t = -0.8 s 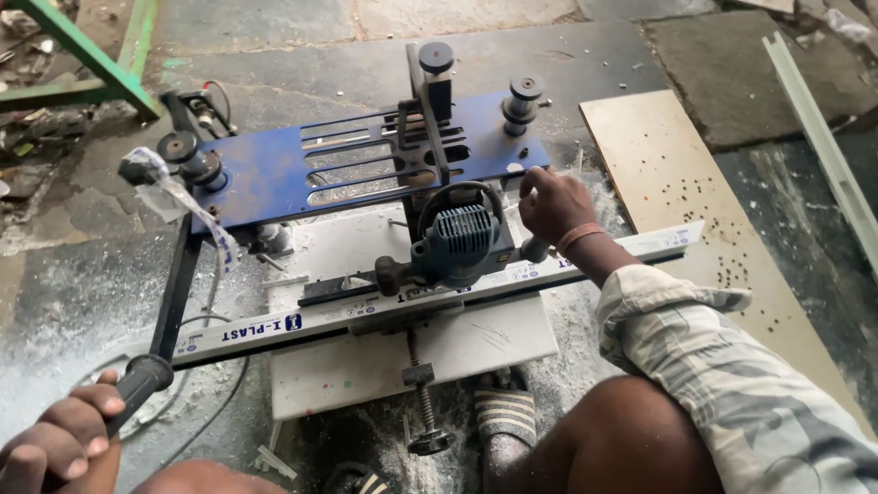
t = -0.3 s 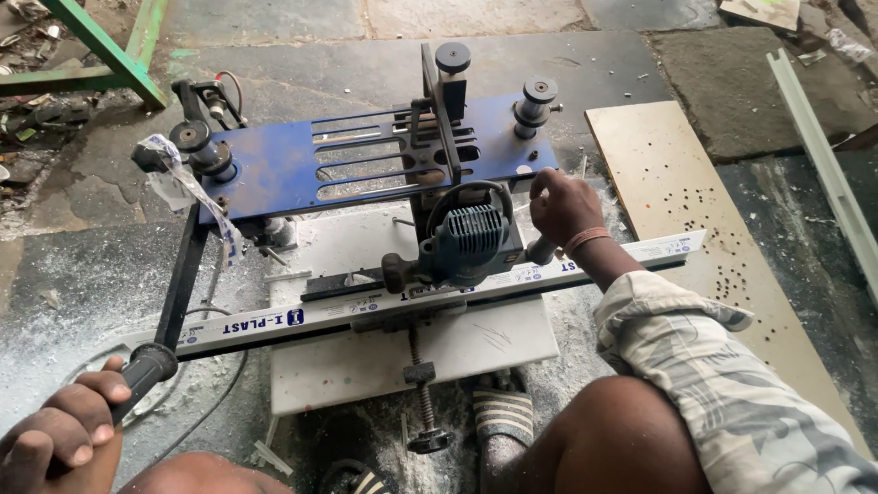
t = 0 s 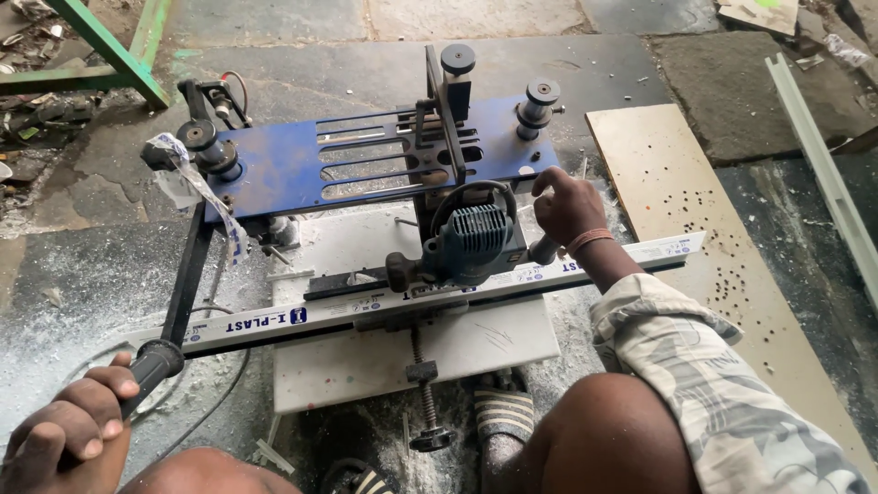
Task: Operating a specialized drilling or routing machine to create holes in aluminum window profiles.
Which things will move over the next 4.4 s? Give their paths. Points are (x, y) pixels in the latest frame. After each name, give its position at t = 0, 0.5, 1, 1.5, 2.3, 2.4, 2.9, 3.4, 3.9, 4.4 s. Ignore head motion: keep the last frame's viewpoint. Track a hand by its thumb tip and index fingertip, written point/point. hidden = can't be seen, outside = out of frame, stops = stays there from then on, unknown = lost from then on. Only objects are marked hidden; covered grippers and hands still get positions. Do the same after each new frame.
teal router motor on sliding carriage: (471, 242) (475, 241) (474, 237) (468, 240) (468, 236) (466, 240) (468, 243) (469, 250) (458, 252) (455, 251)
black lever with ribbed grip: (163, 355) (155, 354) (162, 350) (158, 356) (155, 347) (150, 354) (132, 360) (135, 361) (142, 357) (146, 363)
left hand: (46, 415)/(88, 450) (40, 416)/(77, 447) (50, 420)/(88, 442) (48, 410)/(74, 443) (47, 407)/(85, 447) (42, 411)/(78, 450) (26, 420)/(72, 450) (32, 417)/(75, 448) (37, 417)/(77, 451) (42, 415)/(83, 450)
right hand: (547, 197)/(539, 192) (547, 194)/(538, 189) (522, 195)/(533, 182) (517, 191)/(534, 180) (538, 203)/(541, 185) (545, 208)/(541, 199) (542, 224)/(536, 225) (540, 235)/(544, 232) (527, 214)/(527, 220) (514, 202)/(520, 206)

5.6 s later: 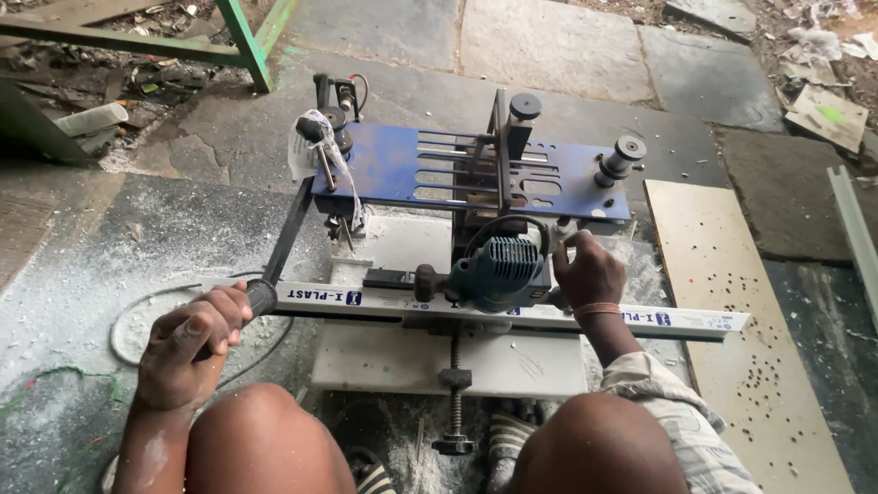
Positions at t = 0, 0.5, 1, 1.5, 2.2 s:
teal router motor on sliding carriage: (501, 269) (507, 259) (507, 261) (510, 261) (516, 261)
black lever with ribbed grip: (262, 294) (260, 290) (254, 278) (259, 282) (248, 293)
left hand: (194, 318)/(209, 351) (194, 313)/(211, 349) (196, 301)/(205, 339) (197, 306)/(209, 346) (168, 314)/(182, 352)
right hand: (559, 239)/(568, 247) (561, 233)/(572, 240) (562, 236)/(572, 241) (564, 238)/(573, 242) (584, 236)/(592, 242)

